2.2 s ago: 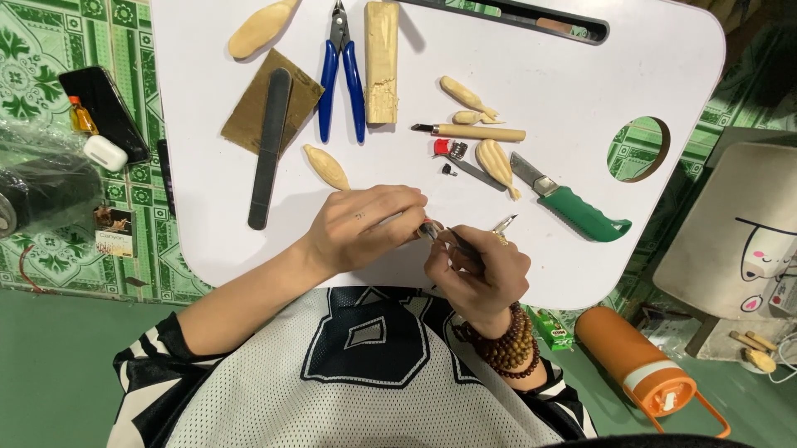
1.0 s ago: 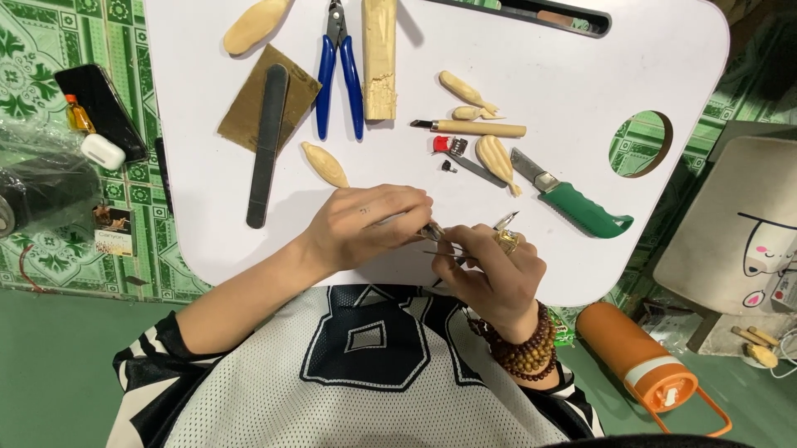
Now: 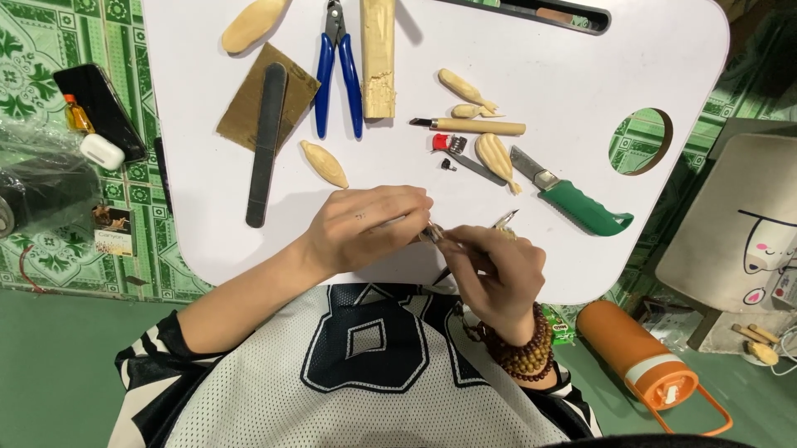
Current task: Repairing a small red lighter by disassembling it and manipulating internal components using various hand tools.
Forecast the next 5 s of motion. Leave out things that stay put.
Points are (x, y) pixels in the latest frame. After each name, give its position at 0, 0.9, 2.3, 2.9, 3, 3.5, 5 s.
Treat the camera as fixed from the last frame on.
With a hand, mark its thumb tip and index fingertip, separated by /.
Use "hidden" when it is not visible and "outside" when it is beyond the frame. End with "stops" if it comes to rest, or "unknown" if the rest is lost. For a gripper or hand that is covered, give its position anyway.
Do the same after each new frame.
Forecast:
small red lighter with metal head: (431, 233) (430, 235) (424, 229) (410, 204) (405, 199) (398, 192) (407, 194)
black tweezers: (471, 253) (474, 245) (471, 234) (504, 188) (500, 189) (478, 197) (476, 200)
left hand: (430, 222)/(430, 221) (432, 225)/(432, 222) (427, 233)/(427, 212) (414, 205)/(426, 182) (402, 198)/(416, 178) (392, 194)/(407, 169) (407, 191)/(414, 176)
right hand: (444, 241)/(442, 234) (438, 243)/(443, 232) (431, 237)/(438, 223) (506, 197)/(502, 185) (501, 196)/(503, 180) (474, 196)/(473, 186) (447, 191)/(445, 177)

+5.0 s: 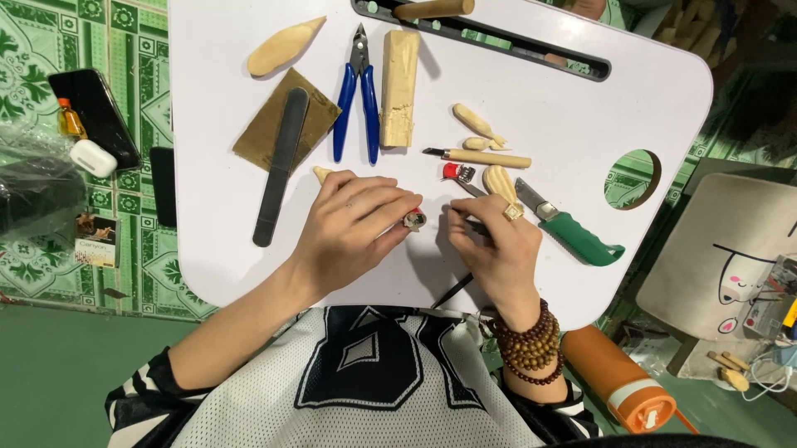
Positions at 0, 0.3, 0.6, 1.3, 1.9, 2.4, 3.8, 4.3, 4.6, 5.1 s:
small red lighter with metal head: (413, 219) (415, 224) (434, 253) (443, 265) (444, 265) (431, 242) (411, 227) (415, 227) stops
black tweezers: (477, 227) (480, 217) (485, 296) (479, 320) (487, 281) (493, 254) (464, 228) (459, 222) (458, 219) (456, 208)
left hand: (413, 216)/(422, 202) (426, 229)/(421, 208) (445, 254)/(442, 229) (446, 255)/(454, 228) (447, 256)/(455, 234) (432, 236)/(431, 211) (407, 222)/(425, 202) (406, 222)/(431, 200) (408, 220)/(429, 199) (408, 216)/(426, 194)
right hand: (449, 217)/(449, 204) (451, 213)/(459, 186) (439, 262)/(455, 254) (449, 264)/(458, 268) (449, 271)/(455, 265) (429, 255)/(439, 239) (417, 240)/(422, 216) (414, 243)/(422, 220) (412, 242)/(419, 217) (410, 235)/(426, 216)

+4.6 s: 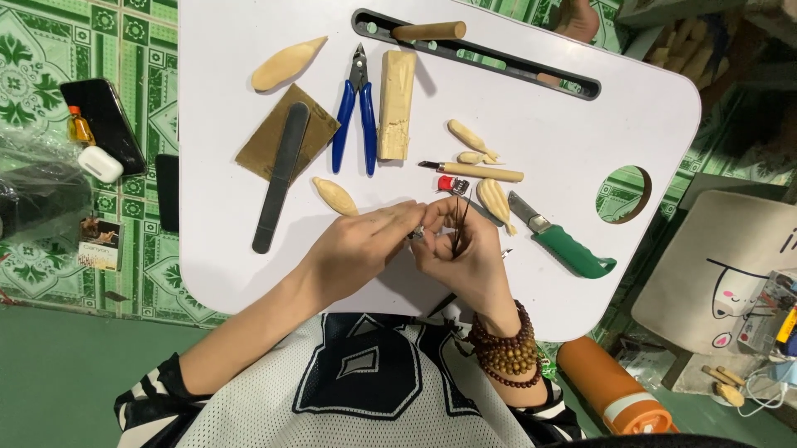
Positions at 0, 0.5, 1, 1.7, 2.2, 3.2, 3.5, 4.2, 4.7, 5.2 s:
black tweezers: (460, 228) (457, 216) (471, 226) (468, 220) (473, 223) (469, 225) (466, 233) (441, 239) (462, 242) (461, 242)
right hand: (414, 249)/(421, 224) (412, 242)/(428, 224) (428, 225)/(430, 214) (424, 226)/(429, 219) (429, 232)/(433, 218) (424, 236)/(431, 217) (422, 237)/(429, 224) (428, 240)/(434, 223) (429, 238)/(433, 220) (429, 232)/(430, 218)

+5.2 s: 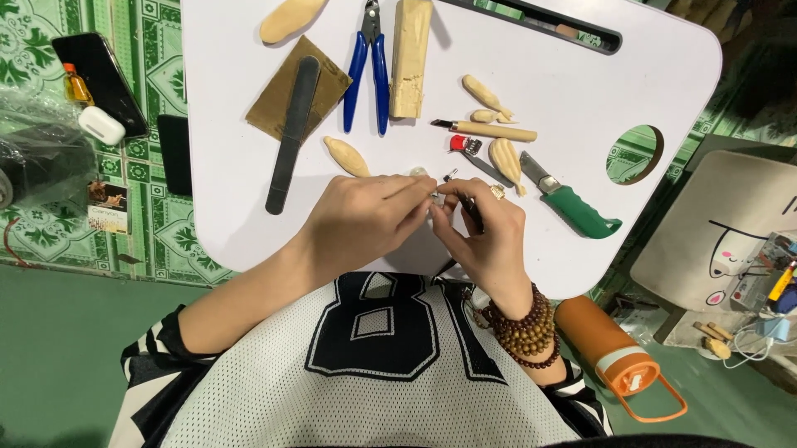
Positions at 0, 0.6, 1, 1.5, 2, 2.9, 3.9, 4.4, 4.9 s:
left hand: (427, 193)/(432, 186) (433, 197)/(433, 188) (434, 203)/(445, 186) (409, 190)/(424, 179) (424, 192)/(428, 184) (427, 204)/(423, 195) (421, 196)/(421, 187) (423, 199)/(429, 191) (428, 197)/(432, 195)
right hand: (437, 201)/(439, 187) (432, 197)/(444, 184) (421, 199)/(438, 181) (425, 195)/(434, 179) (428, 197)/(437, 179) (424, 206)/(433, 189) stops

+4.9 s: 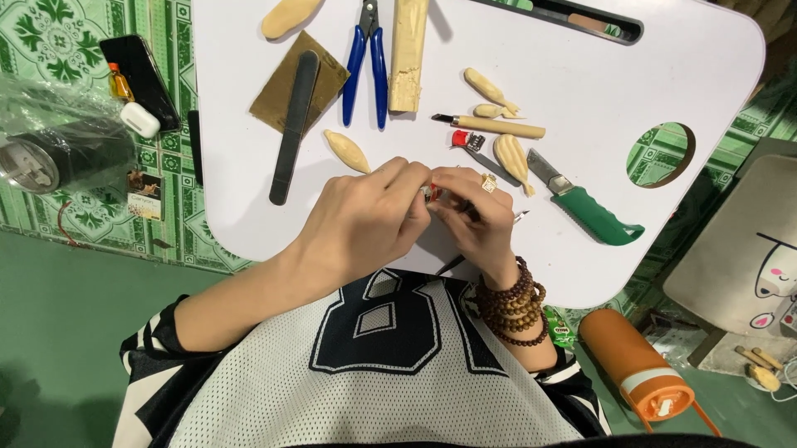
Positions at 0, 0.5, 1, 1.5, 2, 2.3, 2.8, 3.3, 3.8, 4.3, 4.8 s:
small red lighter with metal head: (430, 193) (435, 204) (442, 220) (442, 235) (445, 246) (444, 250) (468, 235) (467, 179) (474, 174) (476, 144) (482, 130)
black tweezers: (467, 210) (472, 208) (488, 220) (484, 237) (487, 245) (487, 248) (509, 230) (546, 208) (516, 224) (481, 242) (478, 230)
left hand: (415, 186)/(419, 184) (412, 202)/(443, 189) (420, 211)/(430, 214) (417, 218)/(434, 220) (424, 231)/(432, 231) (425, 237)/(430, 237) (459, 244)/(460, 223) (476, 198)/(487, 155) (483, 188)/(492, 148) (469, 161)/(483, 117) (467, 149)/(487, 106)
right hand: (421, 199)/(426, 177) (435, 208)/(435, 189) (433, 224)/(433, 203) (438, 239)/(436, 217) (440, 250)/(438, 229) (441, 254)/(439, 233) (465, 232)/(451, 225) (495, 177)/(501, 153) (468, 197)/(469, 201) (481, 174)/(506, 161) (488, 169)/(510, 153)

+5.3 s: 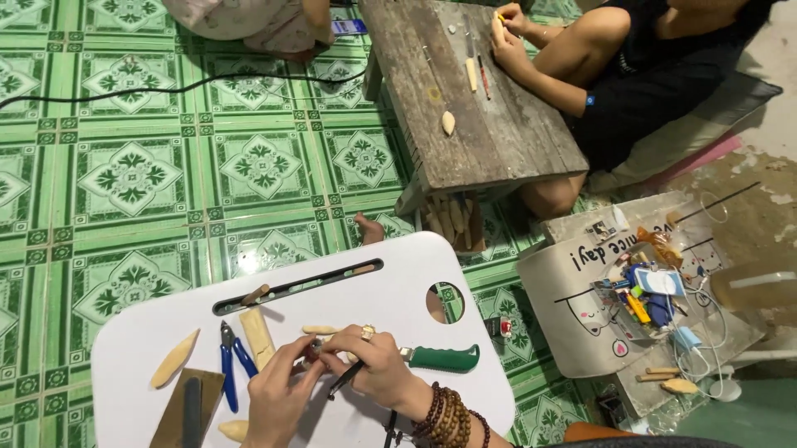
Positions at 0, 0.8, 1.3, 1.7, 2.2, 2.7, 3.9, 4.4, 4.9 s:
black tweezers: (345, 378) (345, 374) (345, 397) (361, 384) (358, 385) (341, 407) (344, 402) (350, 394) (344, 391)
right hand: (325, 362)/(324, 350) (334, 373)/(323, 349) (325, 375)/(325, 373) (323, 376)/(327, 361) (318, 372)/(322, 362) (322, 371)/(319, 366) (317, 372)/(317, 367) (316, 369)/(322, 368) (322, 364)/(318, 360)

